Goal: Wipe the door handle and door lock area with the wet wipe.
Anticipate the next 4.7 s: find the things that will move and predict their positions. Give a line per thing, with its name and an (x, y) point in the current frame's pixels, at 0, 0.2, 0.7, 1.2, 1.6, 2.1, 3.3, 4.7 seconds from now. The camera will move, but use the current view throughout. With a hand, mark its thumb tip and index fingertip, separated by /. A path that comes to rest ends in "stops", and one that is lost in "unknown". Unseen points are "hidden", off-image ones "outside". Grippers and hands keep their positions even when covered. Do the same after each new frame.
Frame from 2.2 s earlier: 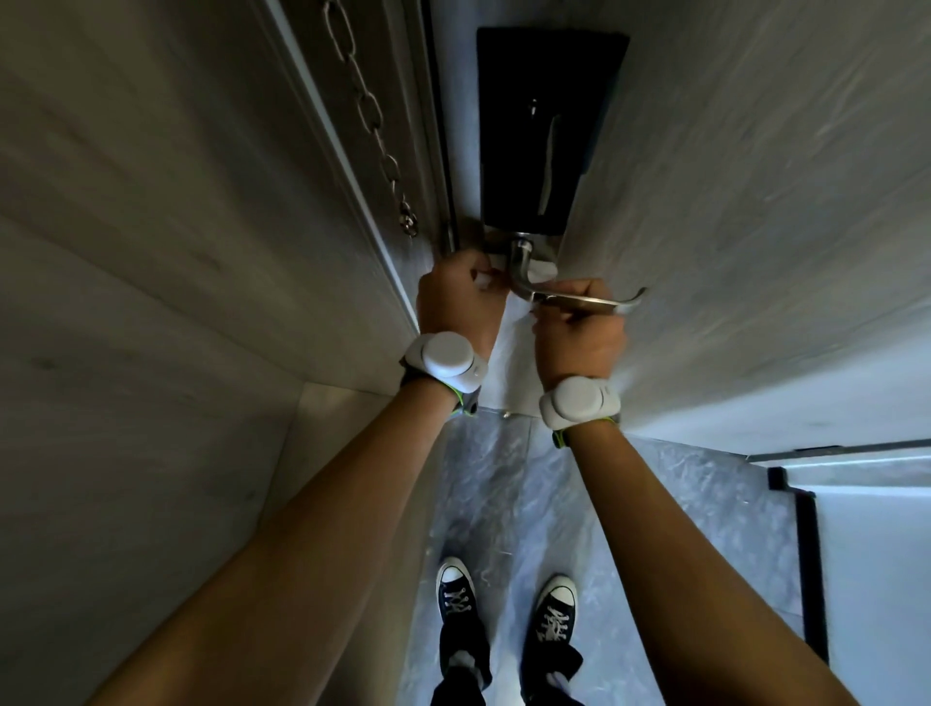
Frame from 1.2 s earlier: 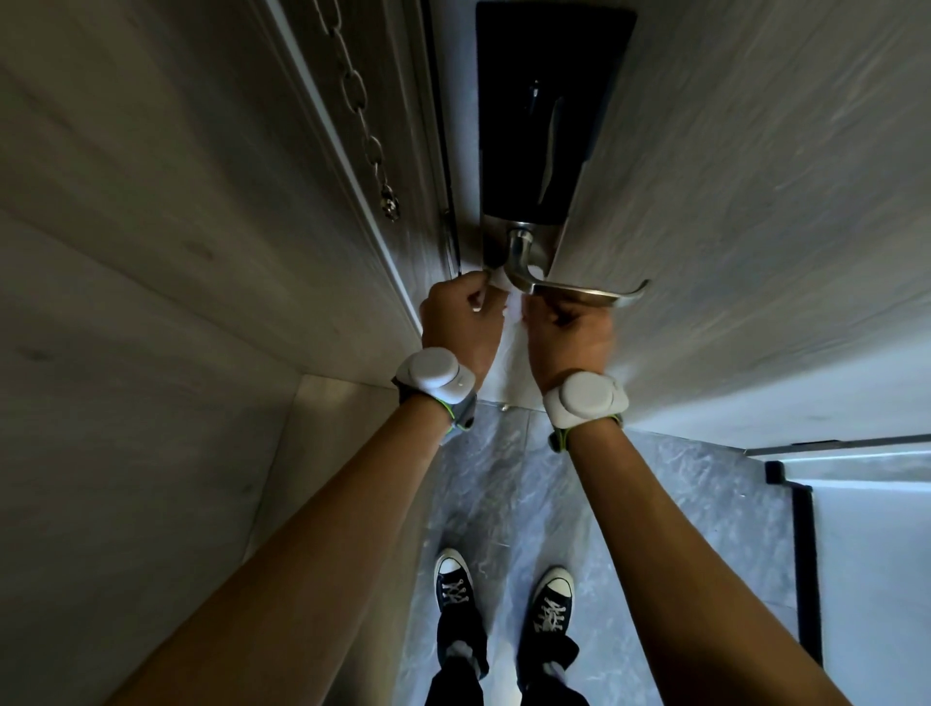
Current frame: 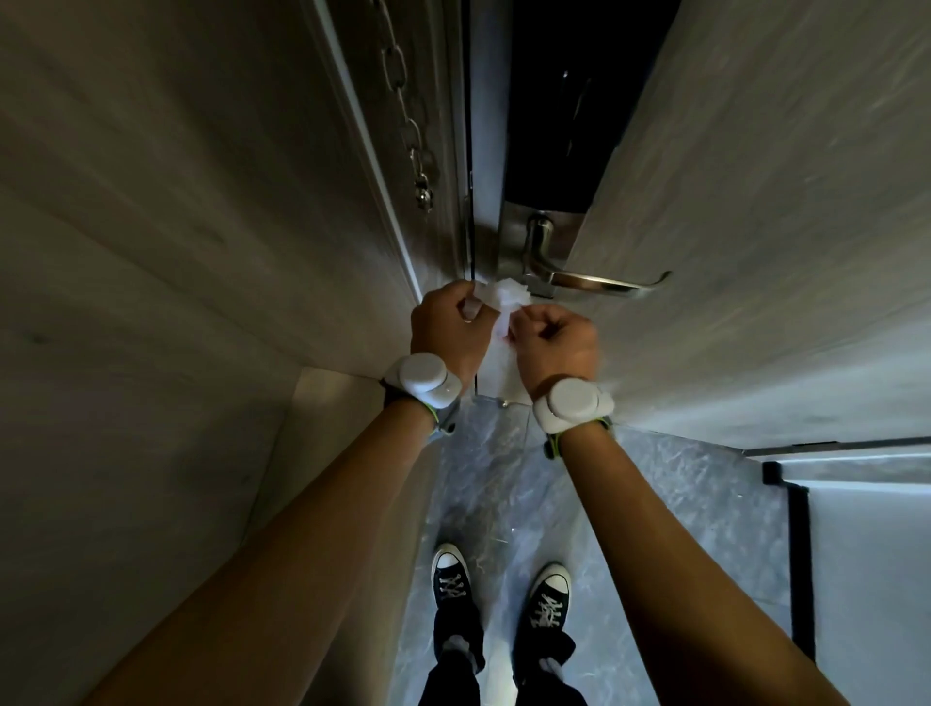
white wet wipe: (503, 298) (503, 275) (513, 285) (543, 300) (557, 291) (545, 300) outside outside
left hand: (493, 295)/(485, 311) (492, 269)/(490, 277) (497, 277)/(494, 281) (529, 295)/(525, 316) (545, 280)/(539, 309) (538, 306)/(535, 321) outside outside
right hand: (519, 310)/(512, 321) (515, 293)/(515, 316) (523, 301)/(516, 311) (559, 300)/(546, 314) (576, 287)/(572, 308) (572, 303)/(567, 312) outside outside

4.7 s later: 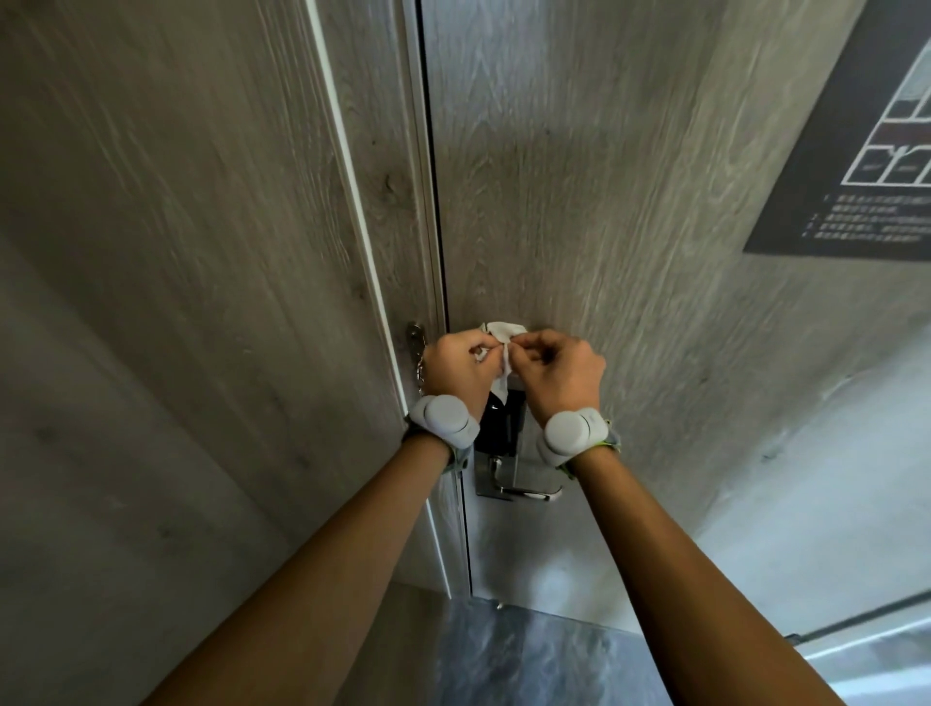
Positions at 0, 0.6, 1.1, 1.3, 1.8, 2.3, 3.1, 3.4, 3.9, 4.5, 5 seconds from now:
white wet wipe: (502, 346) (554, 368) (527, 365) (509, 363) (456, 353) (427, 350) (409, 336) (412, 365) (417, 373) (412, 381) (414, 383)
left hand: (501, 346)/(502, 351) (554, 365)/(554, 371) (517, 367)/(516, 366) (497, 366)/(499, 370) (450, 357)/(453, 350) (421, 340)/(414, 348) (405, 339)/(402, 348) (404, 363)/(402, 373) (403, 354)/(406, 372) (407, 377)/(408, 386) (410, 374)/(412, 370)
right hand: (516, 344)/(515, 342) (570, 365)/(566, 363) (536, 360)/(538, 374) (518, 359)/(519, 369) (467, 351)/(469, 360) (441, 339)/(445, 347) (423, 342)/(430, 350) (429, 359)/(432, 369) (429, 356)/(440, 361) (423, 379)/(428, 383) (425, 378)/(431, 373)

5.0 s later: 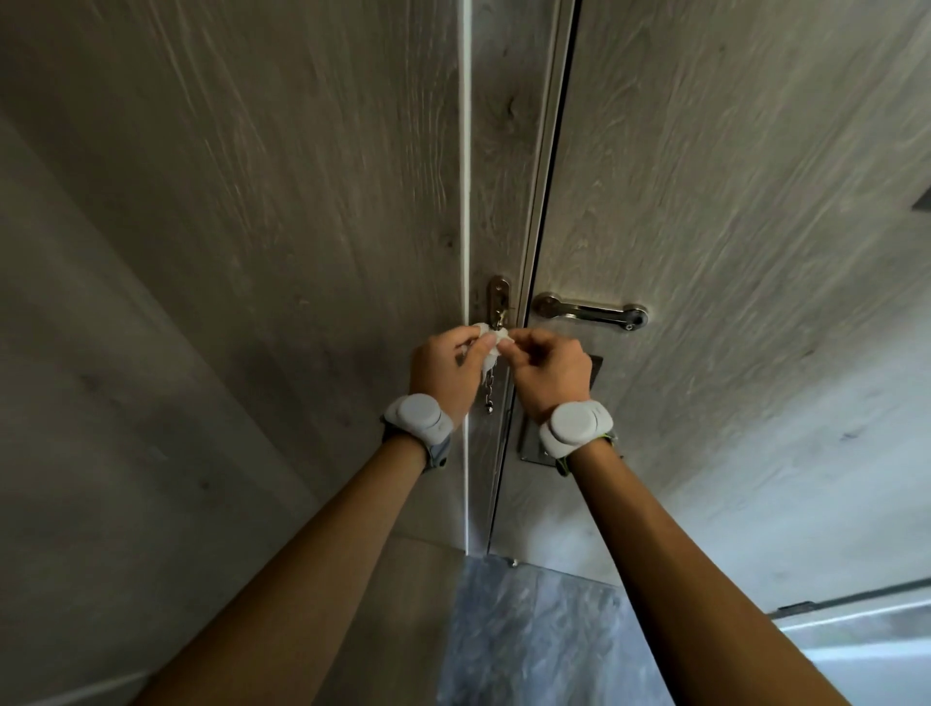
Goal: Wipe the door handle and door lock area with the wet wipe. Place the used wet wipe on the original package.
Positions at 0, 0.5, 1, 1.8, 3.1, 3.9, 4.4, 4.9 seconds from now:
white wet wipe: (492, 344) (486, 373) (487, 419) (494, 458) outside hidden hidden hidden
left hand: (489, 334)/(488, 329) (484, 366)/(480, 390) (483, 404)/(482, 427) (485, 452)/(481, 455) outside unknown
right hand: (506, 338)/(509, 333) (504, 369)/(502, 363) (498, 406)/(496, 405) (518, 452)/(520, 453) outside unknown

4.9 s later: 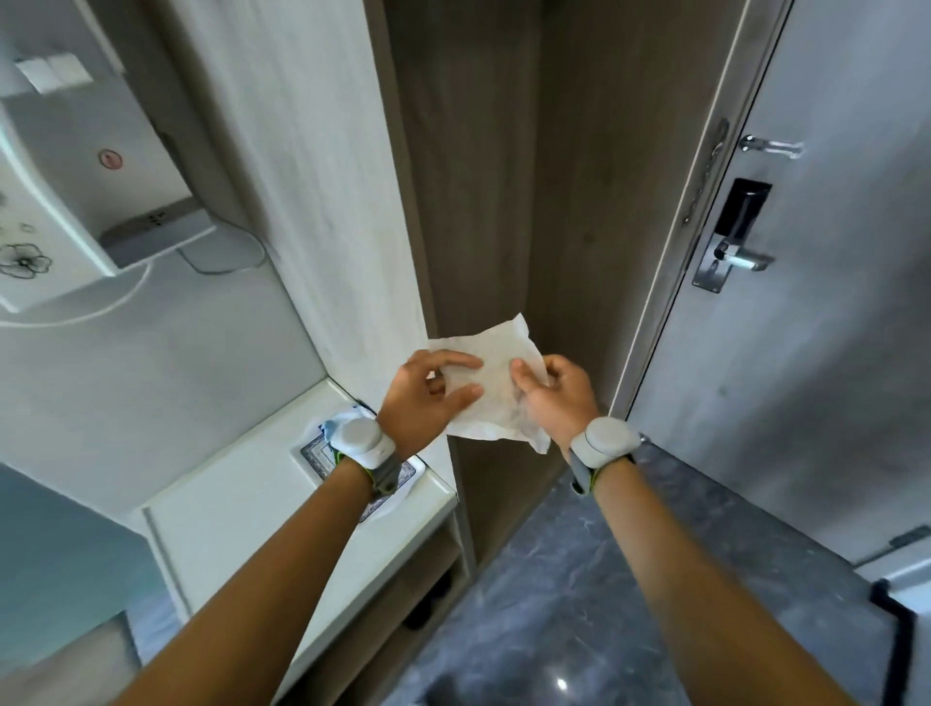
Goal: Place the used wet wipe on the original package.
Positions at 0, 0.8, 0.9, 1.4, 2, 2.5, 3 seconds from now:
white wet wipe: (495, 381) (315, 431) (305, 437) (314, 434) (331, 427) (349, 426) (354, 431)
left hand: (474, 390)/(471, 372) (296, 430)/(295, 412) (288, 431)/(287, 418) (301, 420)/(295, 419) (325, 410)/(325, 409) (340, 424)/(349, 405) (346, 426)/(355, 412)
right hand: (506, 362)/(516, 371) (330, 429)/(346, 413) (322, 431)/(336, 420) (338, 420)/(346, 427) (337, 434)/(347, 429) (343, 442)/(361, 430) (346, 442)/(368, 427)

